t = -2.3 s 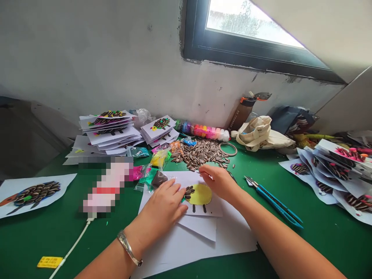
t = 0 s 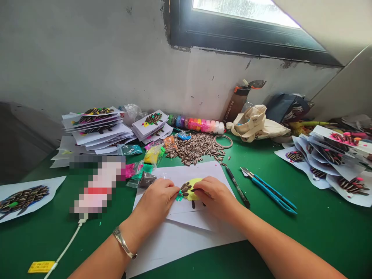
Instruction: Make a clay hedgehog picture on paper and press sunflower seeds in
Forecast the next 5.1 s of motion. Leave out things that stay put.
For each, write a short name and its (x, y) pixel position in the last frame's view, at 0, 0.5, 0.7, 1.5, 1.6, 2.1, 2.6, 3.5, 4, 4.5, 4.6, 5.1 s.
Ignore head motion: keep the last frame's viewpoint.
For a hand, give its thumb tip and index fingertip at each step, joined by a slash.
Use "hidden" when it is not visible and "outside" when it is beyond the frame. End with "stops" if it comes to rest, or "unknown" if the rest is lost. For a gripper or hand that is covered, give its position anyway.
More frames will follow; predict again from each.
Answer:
right hand: (197, 190)/(194, 193) (198, 190)/(194, 193) (199, 190)/(195, 193) (193, 190)/(190, 194) (193, 190)/(190, 194) (198, 190)/(197, 194) (197, 189)/(196, 194) (201, 180)/(198, 184) (190, 164)/(188, 168) (193, 164)/(190, 167) (197, 170)/(193, 173) (199, 193)/(193, 198)

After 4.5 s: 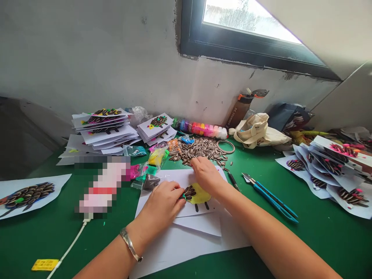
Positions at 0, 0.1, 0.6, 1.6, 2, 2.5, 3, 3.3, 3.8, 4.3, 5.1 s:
left hand: (183, 198)/(185, 198) (183, 199)/(185, 198) (183, 197)/(187, 195) (183, 198)/(187, 196) (183, 198)/(187, 195) (183, 199)/(186, 195) (183, 199)/(186, 196) (182, 196)/(186, 195) (179, 192)/(185, 194) (182, 195)/(186, 195) (186, 199)/(186, 195)
right hand: (196, 167)/(193, 170) (201, 173)/(196, 177) (203, 197)/(196, 201) (199, 194)/(195, 198) (197, 196)/(194, 198) (200, 195)/(199, 201) (208, 181)/(205, 184) (202, 166)/(199, 168) (206, 167)/(202, 171) (201, 200)/(196, 203) (198, 199)/(197, 202)

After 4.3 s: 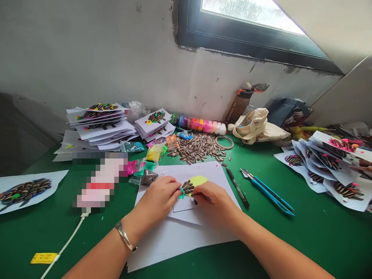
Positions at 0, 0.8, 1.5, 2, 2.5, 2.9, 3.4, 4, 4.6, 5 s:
right hand: (199, 195)/(194, 198) (196, 194)/(195, 197) (201, 193)/(198, 199) (201, 193)/(197, 198) (199, 191)/(196, 196) (198, 190)/(196, 197) (209, 180)/(202, 174) (207, 181)/(201, 179) (195, 164)/(189, 166) (191, 162)/(190, 167)

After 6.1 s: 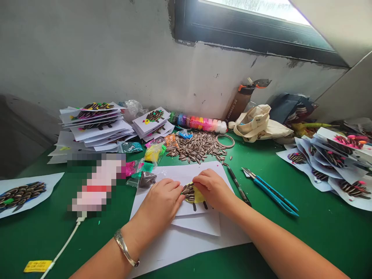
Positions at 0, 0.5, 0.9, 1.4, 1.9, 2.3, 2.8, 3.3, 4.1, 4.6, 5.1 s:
striped sunflower seed: hidden hidden hidden hidden hidden (199, 163) (203, 179) (197, 186) stops
right hand: (197, 182)/(193, 187) (196, 183)/(191, 184) (199, 181)/(197, 187) (203, 174)/(200, 178) (202, 161)/(199, 164) (205, 164)/(202, 167) (208, 177)/(205, 181) (202, 184)/(197, 187) (201, 184)/(196, 187) (201, 184)/(198, 190) (208, 157)/(204, 158)

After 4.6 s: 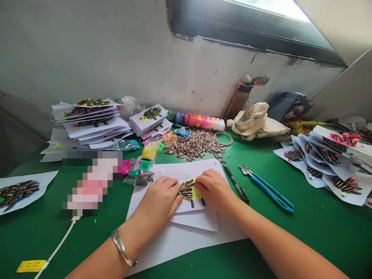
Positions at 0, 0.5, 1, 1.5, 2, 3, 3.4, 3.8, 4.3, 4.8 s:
striped sunflower seed: hidden (203, 154) (205, 176) (196, 187) (195, 187) (194, 188) (194, 189) (194, 189) (194, 189) hidden
right hand: (199, 182)/(196, 188) (206, 155)/(202, 156) (212, 174)/(207, 176) (203, 185)/(196, 189) (200, 186)/(195, 189) (200, 187)/(198, 192) (208, 167)/(205, 168) (199, 154)/(196, 154) (197, 156)/(197, 158) (207, 172)/(202, 175)

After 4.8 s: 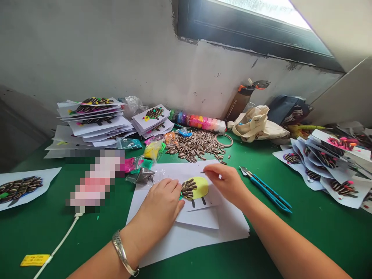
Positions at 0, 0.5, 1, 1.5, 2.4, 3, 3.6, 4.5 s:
striped sunflower seed: (202, 172) (206, 178) (199, 189) (196, 190) (195, 191) (195, 191) (195, 191) hidden
left hand: (181, 200)/(183, 190) (180, 199)/(183, 190) (181, 199)/(183, 189) (181, 199)/(183, 189) (182, 199)/(183, 190) (181, 199)/(183, 191) (176, 193)/(181, 192) (180, 193)/(181, 194)
right hand: (208, 172)/(203, 175) (210, 181)/(202, 179) (205, 188)/(200, 193) (203, 188)/(197, 192) (202, 189)/(200, 195) (210, 168)/(205, 170) (203, 156)/(200, 159) (202, 192)/(195, 195)

